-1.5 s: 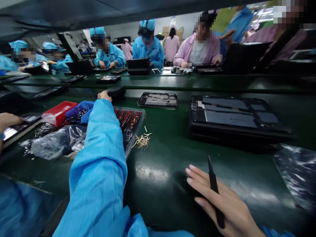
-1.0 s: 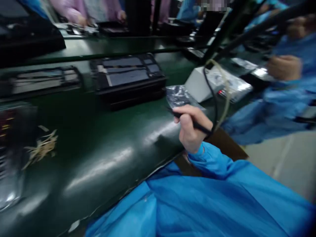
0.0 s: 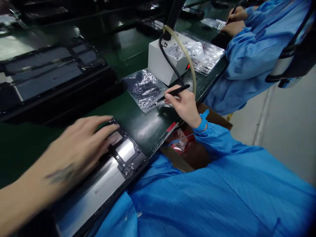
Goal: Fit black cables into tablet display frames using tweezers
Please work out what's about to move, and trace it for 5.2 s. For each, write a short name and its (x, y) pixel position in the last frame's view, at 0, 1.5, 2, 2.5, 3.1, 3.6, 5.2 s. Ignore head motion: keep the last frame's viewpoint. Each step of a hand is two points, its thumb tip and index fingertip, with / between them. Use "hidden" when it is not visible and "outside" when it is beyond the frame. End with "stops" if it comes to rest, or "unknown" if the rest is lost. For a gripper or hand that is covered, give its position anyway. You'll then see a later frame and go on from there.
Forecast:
black tweezers: (174, 93) (308, 118) (282, 105) (157, 124) (62, 139) (64, 140) hidden
tablet display frame: (89, 178) hidden (148, 181) (98, 173) (56, 221) stops
left hand: (112, 141)/(121, 128) (258, 102)/(253, 89) (179, 111)/(199, 85) (56, 166)/(67, 153) (56, 171)/(71, 161) (60, 170)/(73, 160) outside
right hand: (165, 94)/(164, 95) (295, 110)/(289, 104) (290, 101)/(267, 101) (163, 126)/(148, 115) (52, 154)/(63, 152) (56, 155)/(64, 151) unknown

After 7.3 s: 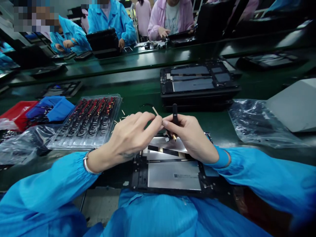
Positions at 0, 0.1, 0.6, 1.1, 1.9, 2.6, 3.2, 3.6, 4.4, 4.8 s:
black tweezers: (175, 117) (175, 118) (173, 124) (174, 120) (181, 112) (186, 120) (182, 132) (179, 140) (174, 126) (185, 130)
black flex cable: (160, 121) (160, 121) (159, 125) (157, 120) (165, 118) (168, 129) (157, 150) (151, 162) (151, 124) (161, 129)
beige adhesive backing strip: (156, 111) (155, 113) (155, 122) (128, 119) hidden hidden hidden hidden hidden hidden
left hand: (160, 127)/(160, 120) (159, 125)/(157, 123) (149, 120)/(148, 123) (127, 119)/(132, 117) (169, 130)/(163, 116) (163, 121)/(163, 123) (105, 190)/(110, 185) (114, 185)/(124, 175) (151, 125)/(147, 130) (151, 140)/(154, 139)
right hand: (160, 123)/(161, 125) (161, 124)/(160, 127) (162, 126)/(160, 129) (160, 126)/(160, 126) (164, 119)/(166, 122) (165, 128)/(166, 132) unknown

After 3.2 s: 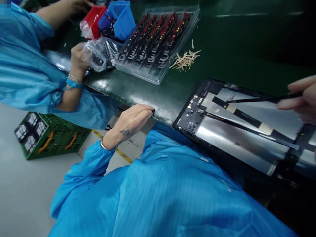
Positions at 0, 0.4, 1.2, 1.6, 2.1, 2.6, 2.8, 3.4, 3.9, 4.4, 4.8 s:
tablet display frame: (247, 130) (247, 130) (247, 130) (247, 130) (247, 130) (247, 130) (247, 130) (247, 130) (247, 130) (247, 130) (232, 129)
black flex cable: (278, 89) (245, 104) (292, 38) (289, 65) (289, 105) (279, 106) (280, 107) (286, 105) (290, 105) (292, 103) (303, 99)
left hand: (151, 116)/(154, 115) (167, 113)/(177, 111) (309, 30)/(273, 50) (251, 79)/(249, 83) (241, 91)/(243, 94) (239, 103)/(251, 101) (240, 101)/(249, 104) (250, 100)/(254, 105) (249, 100)/(268, 105) (255, 100)/(273, 106) (277, 101)/(301, 106)

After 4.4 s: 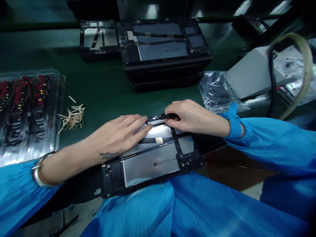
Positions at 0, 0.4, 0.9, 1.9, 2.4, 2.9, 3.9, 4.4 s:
black tweezers: (171, 117) (240, 173) (176, 192) (284, 122) (235, 112) (237, 114) hidden (166, 179)
tablet display frame: (150, 153) (147, 152) (150, 154) (193, 106) (168, 122) (172, 118) (126, 166) (153, 152)
left hand: (138, 134)/(151, 126) (150, 123)/(161, 117) (151, 116)/(150, 115) (128, 92)/(115, 122) (127, 88)/(117, 123) (132, 86)/(119, 116) unknown
right hand: (166, 119)/(171, 122) (202, 158)/(169, 154) (174, 199)/(154, 167) (249, 95)/(245, 83) (208, 100)/(194, 89) (210, 101)/(198, 88) unknown

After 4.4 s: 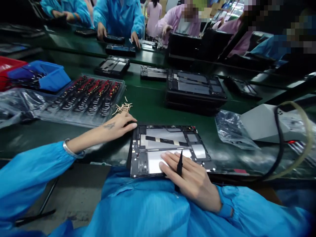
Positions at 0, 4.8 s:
black tweezers: (179, 169) (268, 147)
right hand: (173, 172)/(161, 165) (256, 141)/(251, 140)

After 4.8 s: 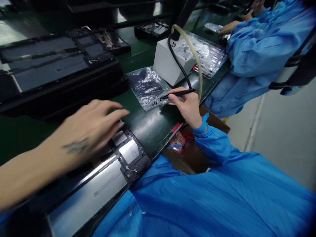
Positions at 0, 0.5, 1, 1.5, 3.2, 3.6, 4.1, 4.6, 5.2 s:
black tweezers: (179, 93) (181, 96) (175, 95) (174, 97) (225, 114) (64, 135) (70, 133) (70, 132) (85, 122)
tablet display frame: hidden (98, 180) (98, 180) (98, 180) hidden (80, 201) stops
right hand: (169, 95)/(167, 95) (171, 97)/(169, 96) (165, 97)/(163, 96) (164, 101)/(162, 100) (237, 115)/(215, 111) (46, 151)/(62, 148) (58, 148)/(70, 145) (55, 147)/(70, 143) (66, 136)/(81, 131)

